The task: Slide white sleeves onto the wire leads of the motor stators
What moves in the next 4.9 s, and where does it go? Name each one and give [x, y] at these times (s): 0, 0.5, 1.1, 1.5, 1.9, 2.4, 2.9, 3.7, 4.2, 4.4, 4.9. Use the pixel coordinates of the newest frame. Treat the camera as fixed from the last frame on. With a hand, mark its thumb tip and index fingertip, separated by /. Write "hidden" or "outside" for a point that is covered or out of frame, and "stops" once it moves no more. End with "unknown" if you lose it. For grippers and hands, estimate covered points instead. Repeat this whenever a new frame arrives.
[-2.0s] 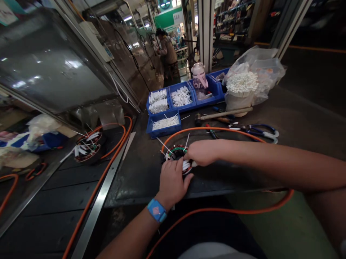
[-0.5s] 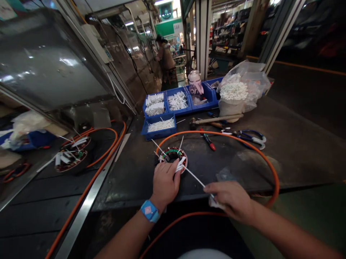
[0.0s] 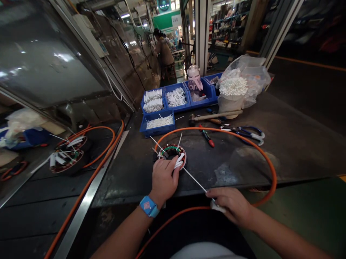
white cable tie: [196, 181] [192, 172] [196, 178] [182, 169] [183, 168] [179, 160] [177, 155] [173, 148] stops
left hand: [178, 167]/[179, 158] [177, 167]/[179, 157] [178, 167]/[179, 157] [176, 167]/[173, 152] [177, 167]/[181, 160] [176, 168]/[180, 160] [178, 168]/[176, 165] [179, 173]/[175, 165] [172, 168]/[177, 159] [173, 168]/[178, 160] [175, 168]/[176, 157]
right hand: [220, 209]/[215, 208] [215, 198]/[210, 199] [220, 203]/[217, 203] [188, 173]/[187, 173] [186, 174]/[188, 169] [181, 166]/[184, 165] [173, 154]/[177, 153] [191, 140]/[188, 136] [236, 95]/[234, 89] [230, 99]/[228, 96] [217, 215]/[208, 213]

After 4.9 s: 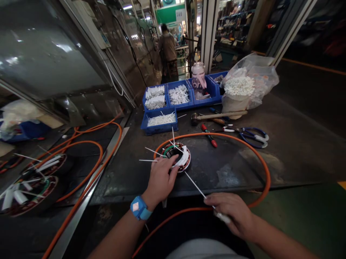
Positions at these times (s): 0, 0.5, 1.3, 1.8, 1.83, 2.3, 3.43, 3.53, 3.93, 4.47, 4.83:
white cable tie: [196, 186] [191, 180] [183, 167] [184, 170] [184, 170] [181, 168] [174, 156] [174, 156] hidden hidden hidden
left hand: [177, 168]/[179, 157] [177, 167]/[177, 153] [176, 170]/[184, 164] [177, 170]/[184, 164] [177, 170]/[184, 164] [177, 168]/[181, 161] [181, 173]/[179, 169] [179, 173]/[179, 168] [180, 171]/[181, 165] [181, 172]/[182, 164] [180, 173]/[182, 168]
right hand: [221, 218]/[213, 216] [208, 202]/[200, 203] [184, 171]/[188, 168] [185, 176]/[189, 171] [184, 174]/[188, 170] [183, 178]/[188, 178] [181, 152]/[181, 151] [198, 132]/[196, 129] [238, 94]/[235, 91] [236, 100]/[235, 95] [228, 222]/[219, 222]

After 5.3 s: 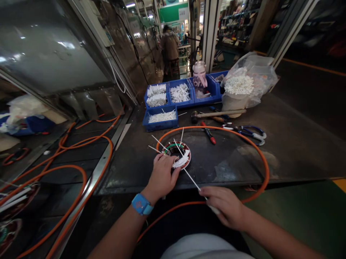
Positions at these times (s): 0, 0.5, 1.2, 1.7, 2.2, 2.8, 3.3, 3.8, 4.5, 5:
white cable tie: [192, 180] [185, 169] [181, 163] [177, 158] [174, 155] [174, 155] hidden hidden hidden hidden
blue-handled scissors: [249, 133] [249, 133] [249, 133] [249, 133] [249, 133] [251, 127] [199, 164] [194, 165] [201, 158] [187, 148]
bunch of white cable tie offcuts: hidden hidden hidden hidden hidden hidden [165, 159] [161, 161] [180, 143] [160, 139]
left hand: [178, 167]/[180, 159] [178, 167]/[184, 161] [176, 168]/[181, 162] [178, 166]/[178, 168] [172, 172]/[174, 167] [169, 175]/[171, 172] [173, 160]/[174, 160] [167, 160]/[169, 161] [184, 145]/[186, 144] [163, 141]/[165, 136]
right hand: [213, 205]/[203, 205] [187, 178]/[189, 170] [178, 166]/[183, 167] [177, 160]/[181, 160] [192, 147]/[187, 145] [251, 135]/[249, 119] [205, 160]/[199, 159] [199, 160]/[196, 160] [205, 157]/[200, 153] [191, 146]/[188, 145]

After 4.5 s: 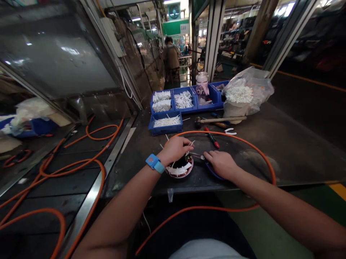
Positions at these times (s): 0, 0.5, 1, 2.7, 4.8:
blue-handled scissors: [207, 160] [194, 151] [193, 152] [243, 139] [249, 135]
bunch of white cable tie offcuts: [188, 146] [169, 142] [151, 141] hidden hidden
left hand: [192, 148]/[194, 146] [172, 144]/[173, 139] [155, 141]/[157, 137] [158, 120]/[152, 112] [164, 218]/[164, 221]
right hand: [211, 160]/[206, 156] [198, 149]/[195, 148] [198, 150]/[194, 149] [245, 143]/[240, 133] unknown

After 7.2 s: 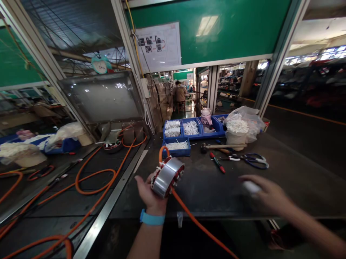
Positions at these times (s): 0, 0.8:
orange power cable: [197, 224] [200, 204]
left hand: [136, 178]/[154, 174] [167, 175]/[168, 181]
right hand: [229, 195]/[219, 187] [222, 212]/[220, 216]

